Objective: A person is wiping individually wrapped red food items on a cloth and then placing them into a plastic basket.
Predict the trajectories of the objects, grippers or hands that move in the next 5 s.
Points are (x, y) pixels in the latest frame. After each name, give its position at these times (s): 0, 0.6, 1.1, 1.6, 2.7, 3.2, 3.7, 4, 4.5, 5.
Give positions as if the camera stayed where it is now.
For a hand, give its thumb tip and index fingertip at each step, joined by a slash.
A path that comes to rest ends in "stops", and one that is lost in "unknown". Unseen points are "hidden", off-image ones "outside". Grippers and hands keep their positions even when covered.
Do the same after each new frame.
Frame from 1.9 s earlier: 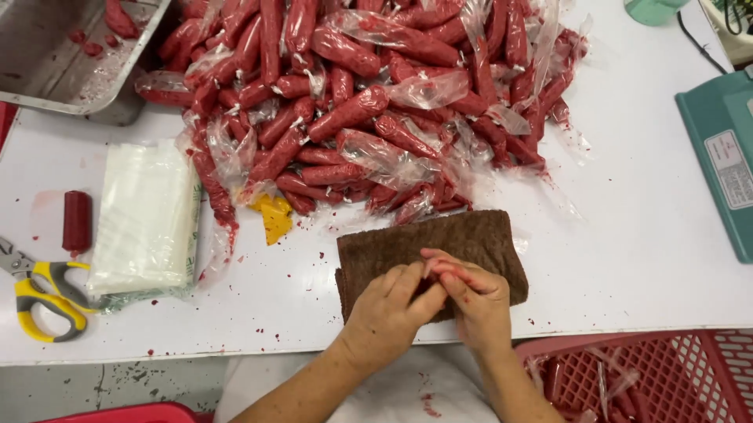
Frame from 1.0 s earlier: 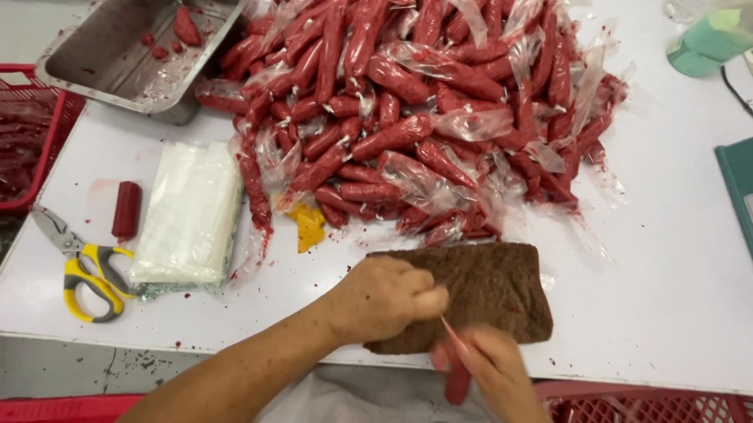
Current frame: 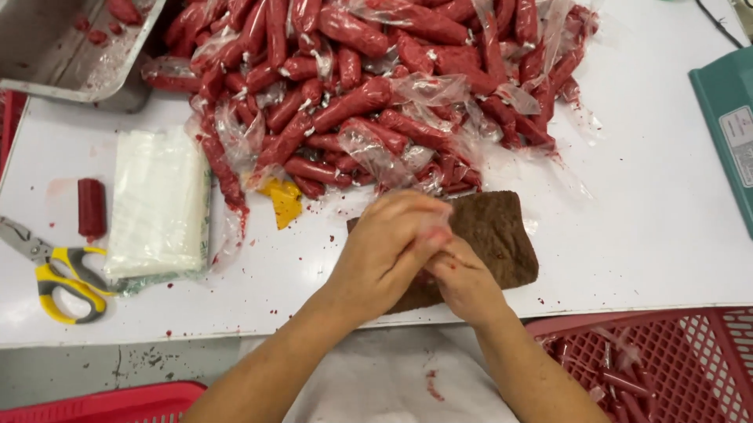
red sausage in clear wrap: (431, 240) (415, 275) (397, 282) (416, 290) (445, 299) (441, 309) hidden hidden hidden hidden
red sausage in clear wrap: (415, 129) (415, 129) (415, 129) (415, 129) (415, 129) (415, 129) (415, 129) (476, 172) (467, 210) (452, 262)
left hand: (442, 238)/(437, 231) (397, 328)/(409, 345) (429, 296)/(427, 318) (435, 305)/(425, 277) (443, 314)/(439, 283) (453, 297)/(454, 307) (479, 174)/(499, 156) (497, 154)/(489, 161) (498, 157)/(507, 162) (497, 219)/(489, 219)
right hand: (421, 258)/(407, 261) (406, 321)/(395, 310) (437, 277)/(439, 271) (427, 291)/(423, 297) (436, 278)/(448, 260) (446, 297)/(429, 285) (519, 386)/(532, 391) (497, 210)/(493, 175) (480, 206)/(471, 212) (458, 267)/(445, 275)

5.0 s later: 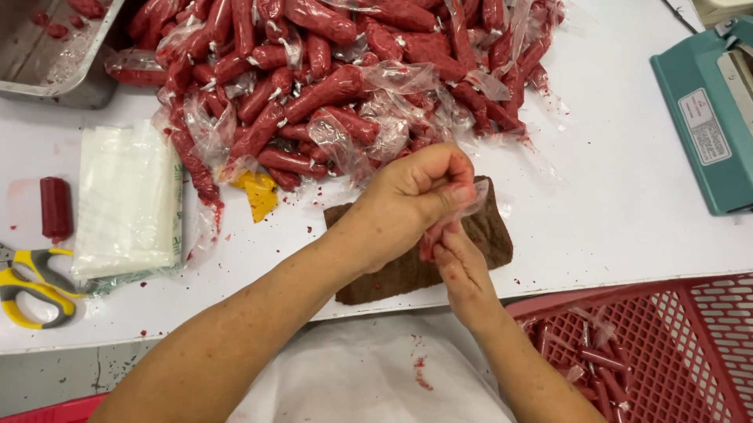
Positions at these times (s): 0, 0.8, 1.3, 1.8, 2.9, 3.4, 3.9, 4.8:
red sausage in clear wrap: (432, 240) (416, 225) (414, 289) (374, 352) (406, 279) (410, 271) (431, 251) (429, 294)
left hand: (473, 194)/(465, 194) (366, 264)/(401, 216) (404, 358)/(396, 376) (378, 331)/(392, 336) (420, 314)/(398, 266) (421, 279)/(403, 262) (418, 253)/(404, 215) (396, 222)/(399, 223)
right hand: (439, 247)/(427, 256) (422, 256)/(397, 241) (415, 344)/(409, 347) (408, 332)/(414, 332) (413, 282)/(403, 284) (427, 278)/(406, 261) (409, 255)/(434, 227) (433, 274)/(420, 282)

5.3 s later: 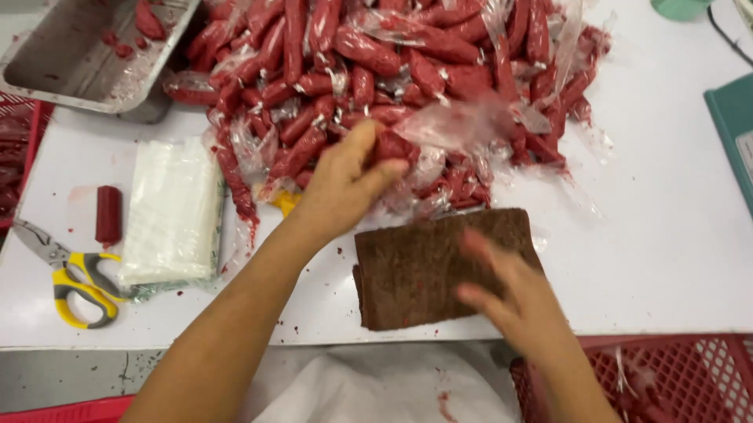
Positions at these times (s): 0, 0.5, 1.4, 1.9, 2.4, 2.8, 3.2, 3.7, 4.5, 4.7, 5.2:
red sausage in clear wrap: (386, 146) (396, 281) (367, 310) (277, 285) (285, 258) (290, 239) (392, 300) (397, 422) (421, 301) (415, 300) (428, 288)
left hand: (402, 170)/(392, 163) (414, 291)/(390, 293) (389, 324)/(400, 308) (290, 305)/(319, 229) (212, 299)/(214, 283) (292, 222)/(304, 221) (255, 269)/(316, 253) (382, 369)/(394, 386) (438, 277)/(422, 306) (440, 352)/(434, 291) (433, 308)/(433, 292)
right hand: (471, 305)/(467, 244) (478, 299)/(465, 240) (391, 293)/(384, 301) (312, 271)/(319, 249) (159, 90)/(52, 53) (325, 250)/(328, 268) (392, 288)/(382, 298) (431, 422)/(431, 421) (435, 309)/(432, 312) (430, 301)/(432, 311) (430, 287)/(427, 280)

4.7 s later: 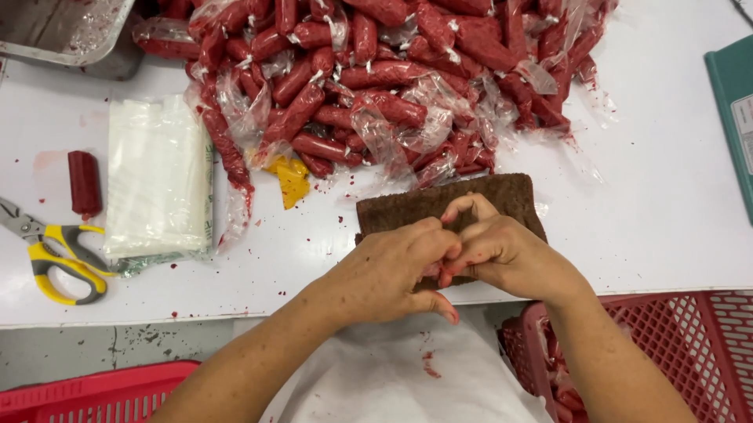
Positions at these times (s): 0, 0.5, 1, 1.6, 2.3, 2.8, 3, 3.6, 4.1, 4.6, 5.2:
red sausage in clear wrap: (433, 270) (441, 259) (447, 264) hidden hidden hidden hidden hidden hidden hidden hidden
red sausage in clear wrap: (391, 108) (391, 108) (391, 108) (391, 108) (442, 178) (415, 242) (418, 265) (429, 231) (436, 264) (437, 258) (426, 256)
left hand: (459, 320)/(451, 262) (446, 278)/(446, 263) (451, 255)/(452, 252) (394, 141)/(406, 123) (449, 116)/(456, 123) (395, 308)/(420, 324) (395, 316)/(389, 339) (440, 279)/(435, 297) (453, 305)/(442, 248) (454, 292)/(437, 267) (381, 231)/(414, 258)
right hand: (445, 271)/(446, 280) (442, 258)/(439, 251) (442, 260)/(434, 235) (625, 363)/(602, 348) (447, 174)/(444, 194) (399, 295)/(389, 283) (418, 307)/(408, 308) (453, 253)/(450, 252) (439, 268)/(437, 272) (438, 253)/(440, 242) (424, 251)/(429, 242)

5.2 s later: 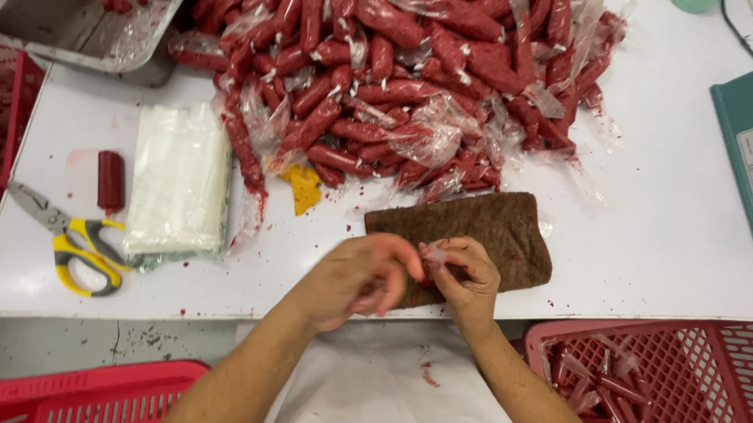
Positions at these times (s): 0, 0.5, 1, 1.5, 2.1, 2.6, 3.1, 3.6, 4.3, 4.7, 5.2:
red sausage in clear wrap: (428, 268) (438, 281) (422, 299) hidden hidden hidden hidden hidden hidden hidden hidden
red sausage in clear wrap: (312, 125) (312, 125) (312, 125) (313, 119) (403, 226) (405, 261) (408, 292) (408, 299) (434, 281) (440, 281) (446, 258)
left hand: (386, 239)/(416, 267) (434, 307)/(464, 247) (412, 241)/(412, 241) (328, 130)/(318, 134) (423, 135)/(422, 155) (434, 245)/(432, 261) (394, 354)/(390, 369) (421, 293)/(431, 293) (456, 310)/(443, 273) (453, 292)/(433, 277) (445, 260)/(447, 250)
right hand: (427, 262)/(432, 254) (436, 273)/(429, 267) (413, 277)/(401, 289) (545, 357)/(530, 338) (425, 235)/(423, 242) (423, 279)/(420, 300) (421, 336)/(398, 338) (448, 284)/(449, 277) (452, 286)/(446, 295) (456, 291)/(433, 274) (430, 259)/(454, 243)

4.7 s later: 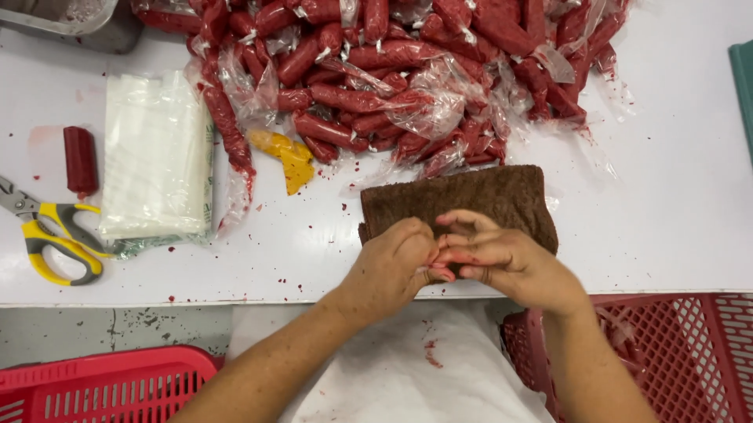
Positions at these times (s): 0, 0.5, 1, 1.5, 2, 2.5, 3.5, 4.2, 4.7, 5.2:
red sausage in clear wrap: (440, 261) (446, 237) (489, 318) hidden hidden hidden hidden hidden hidden hidden
red sausage in clear wrap: (349, 100) (349, 100) (349, 100) (390, 197) (409, 231) (424, 242) (420, 220) (444, 260) (477, 231) (480, 302)
left hand: (454, 272)/(433, 257) (445, 239)/(448, 229) (444, 232)/(443, 238) (399, 197)/(408, 185) (410, 145)/(424, 193) (381, 288)/(407, 294) (439, 248)/(440, 272) (458, 281)/(437, 254) (468, 231)/(473, 224) (425, 240)/(436, 239)
right hand: (456, 271)/(433, 254) (429, 237)/(454, 220) (482, 291)/(466, 295) (432, 256)/(443, 167) (427, 224)/(415, 225) (398, 290)/(397, 273) (439, 236)/(436, 234) (446, 265)/(435, 266) (456, 230)/(480, 217) (456, 286)/(444, 297)

